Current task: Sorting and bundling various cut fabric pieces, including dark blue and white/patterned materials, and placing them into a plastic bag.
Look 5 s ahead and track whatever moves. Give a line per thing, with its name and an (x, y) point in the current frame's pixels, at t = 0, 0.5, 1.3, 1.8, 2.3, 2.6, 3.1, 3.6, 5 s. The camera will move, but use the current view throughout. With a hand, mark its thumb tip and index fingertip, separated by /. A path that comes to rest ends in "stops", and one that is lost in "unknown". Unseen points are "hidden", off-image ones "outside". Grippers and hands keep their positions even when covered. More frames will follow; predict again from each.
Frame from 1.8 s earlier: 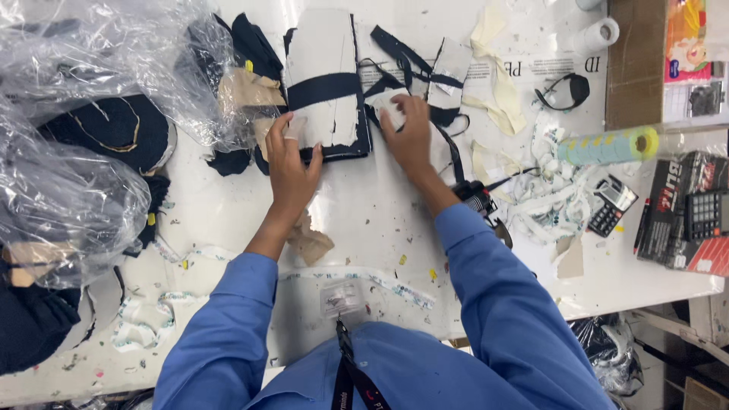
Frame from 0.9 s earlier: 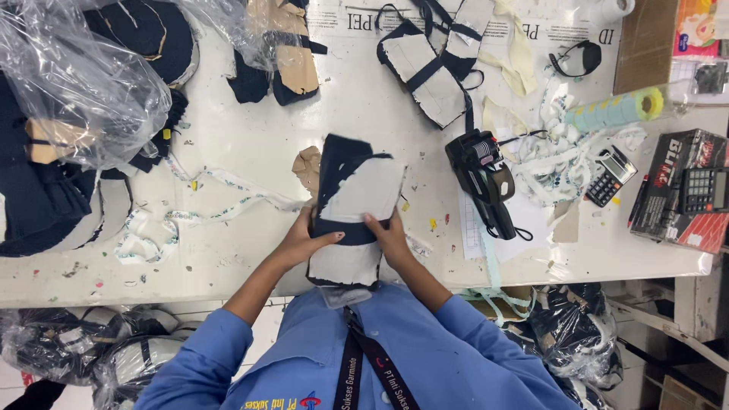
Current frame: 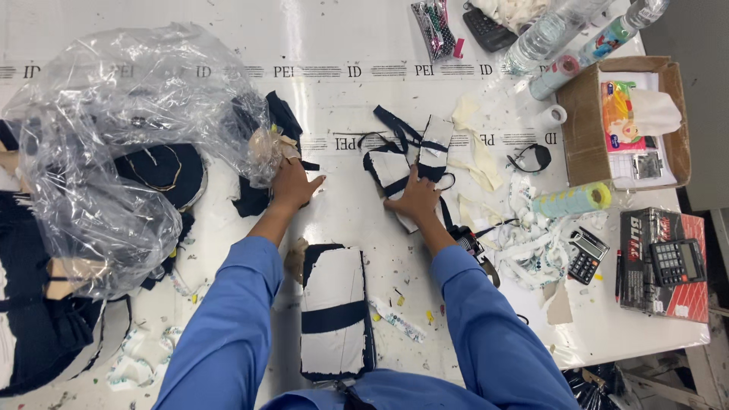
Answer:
narrow white-topped navy fabric bundle: (394, 184) (402, 201) (365, 301) (369, 295) (367, 295) (364, 299) (364, 313) (364, 313) hidden
bow-tied navy bundle with tan and white paper: (285, 142) (289, 185) (321, 344) (331, 330) (352, 313) stops
navy and tan fabric bundle with yellow sticker: (252, 154) (252, 154) (252, 154) (252, 154) (251, 153) (254, 145) (275, 191) (335, 268) (318, 299)
small navy bundle with white and torn tan paper: (434, 148) (434, 148) (434, 148) (434, 148) (434, 148) (434, 148) (434, 148) (434, 148) (424, 294)
cream fabric strip: (476, 146) (476, 146) (476, 146) (476, 146) (476, 146) (476, 146) (476, 146) (476, 146) (406, 195)
left hand: (327, 184)/(297, 167) (302, 197)/(275, 185) (325, 330)/(307, 323) (325, 318)/(318, 303) (274, 205)/(255, 191) (258, 172)/(224, 157) (234, 193)/(246, 190) (329, 360)/(303, 294) (323, 309)/(289, 287)
right hand: (382, 207)/(414, 173) (386, 227)/(419, 200) (371, 330)/(371, 312) (371, 328)/(381, 305) (333, 323)/(360, 273) (332, 297)/(360, 254) (355, 277)/(363, 255) (357, 242)/(352, 231) (428, 307)/(452, 278)

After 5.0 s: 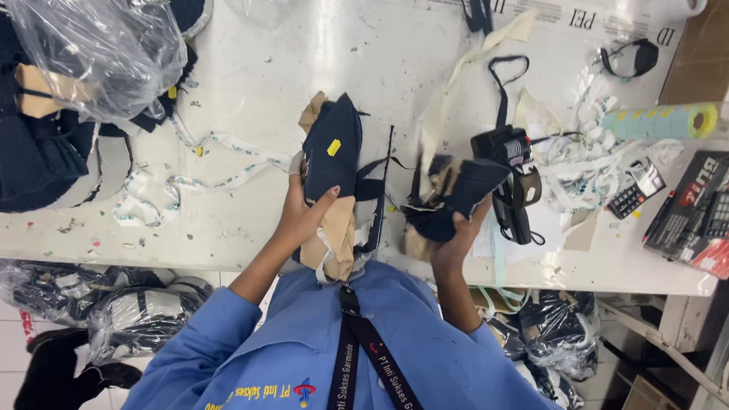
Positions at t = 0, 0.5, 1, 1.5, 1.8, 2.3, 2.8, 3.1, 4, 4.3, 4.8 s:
navy and tan fabric bundle with yellow sticker: (331, 182) (342, 199) (335, 199) (327, 205) (320, 225) (296, 197) (269, 163) (262, 151) (257, 232) (255, 219) (272, 206)
small navy bundle with white and torn tan paper: (452, 199) (450, 227) (450, 227) (461, 218) (379, 204) (359, 174) (351, 156) (348, 146) hidden hidden hidden
rolled navy fabric bundle: outside outside outside outside outside outside outside outside (346, 194) (338, 189) (365, 191)
clear plastic bag: (97, 51) (97, 51) (97, 51) (97, 51) (97, 51) (97, 51) outside outside hidden hidden hidden
cream fabric strip: (456, 80) (447, 81) (539, 54) (552, 62) stops
left hand: (340, 193)/(303, 162) (377, 214)/(304, 165) (370, 212)/(296, 159) (365, 214)/(300, 167) (323, 179)/(305, 160) (288, 172)/(302, 189) outside outside (323, 238)/(245, 189) (322, 250)/(261, 189) (362, 242)/(282, 175)
right hand: (456, 214)/(491, 188) (411, 173)/(421, 146) (562, 98)/(596, 88) (452, 239)/(471, 209) (410, 189)/(397, 180) (291, 206)/(360, 137) (293, 195)/(344, 134) (291, 194)/(337, 133) (342, 171)/(356, 156) (406, 183)/(405, 145) (404, 195)/(411, 159)

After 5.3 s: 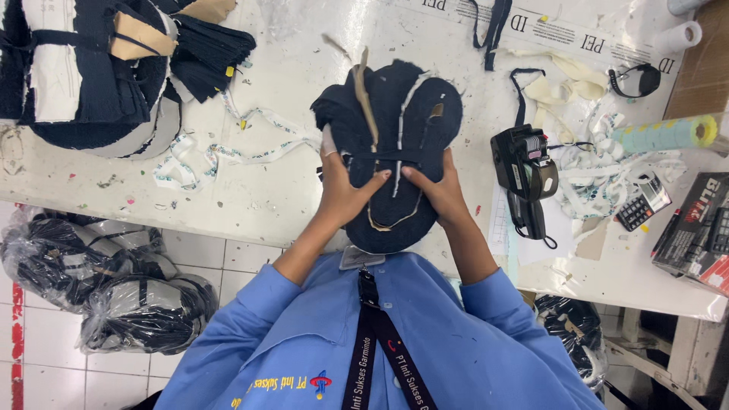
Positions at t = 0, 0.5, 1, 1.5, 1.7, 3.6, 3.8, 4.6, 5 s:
rolled navy fabric bundle: (396, 157) (394, 154) (386, 157) (386, 157) (385, 155) (406, 163) (405, 165) (416, 183) (396, 177)
large navy and white bundle with white tie: hidden hidden hidden hidden hidden hidden outside (0, 38) (0, 38)
left hand: (384, 175)/(328, 130) (346, 152)/(321, 129) (340, 163)/(315, 151) (331, 168)/(317, 158) (343, 174)/(318, 153) unknown
right hand: (410, 172)/(432, 144) (407, 169)/(426, 154) (401, 171)/(426, 149) (402, 172)/(433, 150) (398, 174)/(436, 157) (400, 180)/(428, 154) (398, 182)/(425, 154) (396, 188)/(429, 167) (395, 181)/(426, 158)

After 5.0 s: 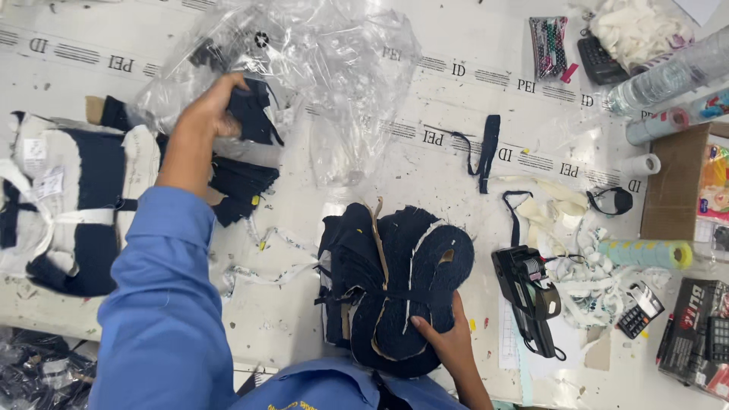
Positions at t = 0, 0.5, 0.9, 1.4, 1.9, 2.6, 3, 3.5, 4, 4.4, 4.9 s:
rolled navy fabric bundle: (408, 294) (393, 274) (384, 286) (384, 286) (384, 286) (384, 286) (401, 280) (398, 286) (399, 251) (390, 239) (375, 242)
white-topped navy bundle with printed label: (251, 110) (307, 207) (389, 264) (459, 316) (471, 306) (435, 306) (421, 301) (421, 302) (400, 285) (391, 275) (384, 268)
clear plastic bag: (302, 74) (331, 143) (341, 172) (367, 131) stops
white printed fabric strip: (273, 276) (273, 276) (282, 272) (292, 269) (302, 265) (335, 298) (415, 294) (399, 285) (396, 299) (384, 297) (433, 290)
left hand: (246, 97)/(245, 105) (271, 228)/(292, 207) (366, 248)/(374, 245) (324, 214)/(302, 203) (306, 276)/(300, 272) (334, 304)/(318, 316) (445, 317)/(422, 318) (444, 319)/(426, 317) (464, 317)/(461, 316) (545, 311)/(539, 314) (550, 303)/(557, 288)
right hand: (416, 321)/(441, 291) (415, 309)/(407, 296) (393, 239)/(391, 219) (485, 327)/(468, 294) (474, 315)/(451, 295) (441, 298)/(441, 289) (463, 305)/(462, 292) (463, 305)/(466, 320) (486, 305)/(481, 319) (483, 315)/(476, 309) (517, 318)/(516, 303)

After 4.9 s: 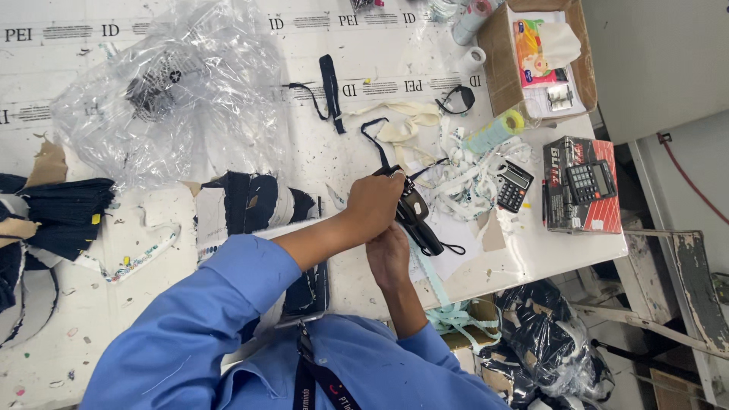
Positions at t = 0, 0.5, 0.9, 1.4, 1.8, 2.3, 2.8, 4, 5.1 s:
rolled navy fabric bundle: (251, 216) (251, 235) (249, 239) (240, 243) (239, 243) (238, 238) (245, 249) (255, 242) (272, 232)
white-topped navy bundle with printed label: (211, 225) (209, 234) (214, 240) (220, 250) (225, 246) (221, 234) (218, 229) (204, 235) (219, 236)
white printed fabric strip: (279, 231) (243, 238) (257, 235) (258, 241) (252, 237) (258, 231) (232, 238) (279, 234) (268, 238)
left hand: (391, 201)/(394, 186) (362, 213)/(365, 200) (343, 217)/(348, 211) (339, 216)/(342, 216) (322, 238)/(324, 219) (335, 210)/(338, 220) (309, 227)/(317, 240) (274, 238)/(268, 253) (284, 275)/(294, 273)
right hand: (381, 229)/(377, 217) (376, 214)/(357, 225) (372, 206)/(368, 229) (359, 204)/(352, 227) (353, 214)/(345, 225) (361, 221)/(349, 210) (350, 198)/(350, 220) (316, 225)/(314, 225) (313, 239)/(310, 235)

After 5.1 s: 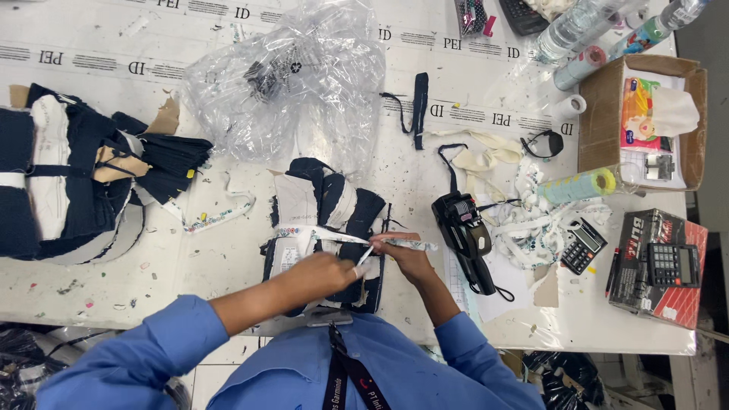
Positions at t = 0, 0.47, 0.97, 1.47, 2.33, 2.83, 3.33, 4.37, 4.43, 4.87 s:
rolled navy fabric bundle: (330, 228) (325, 227) (318, 233) (332, 232) (338, 240) (235, 33) (66, 37) (40, 61) stops
large navy and white bundle with white tie: (14, 182) (14, 182) (14, 182) (14, 182) (14, 182) (14, 182) (14, 182) outside outside (6, 183)
white-topped navy bundle with printed label: (294, 222) (292, 216) (289, 215) (286, 242) (346, 277) (22, 40) outside hidden hidden hidden
clear plastic bag: (285, 89) (285, 89) (285, 89) (285, 89) (285, 89) (285, 89) (285, 89) (424, 72) (449, 69) (318, 150)
white printed fabric strip: (336, 236) (300, 225) (292, 233) (332, 221) (362, 253) (238, 7) (76, 30) (60, 26) stops
big stack of navy, white and tan fabric pieces: (77, 177) (77, 177) (77, 177) (77, 177) (77, 177) (77, 177) (77, 177) (106, 178) stops
left hand: (345, 276)/(354, 276) (373, 237)/(387, 226) (362, 220)/(362, 216) (292, 246)/(271, 237) (273, 403)/(199, 328) outside outside outside outside outside
right hand: (373, 247)/(371, 243) (373, 243)/(374, 243) (381, 264)/(378, 266) (371, 225)/(357, 228) (388, 275)/(393, 284) (198, 52)/(171, 23) outside (491, 100)/(484, 93) (530, 106)/(523, 113) (241, 207)/(246, 211)

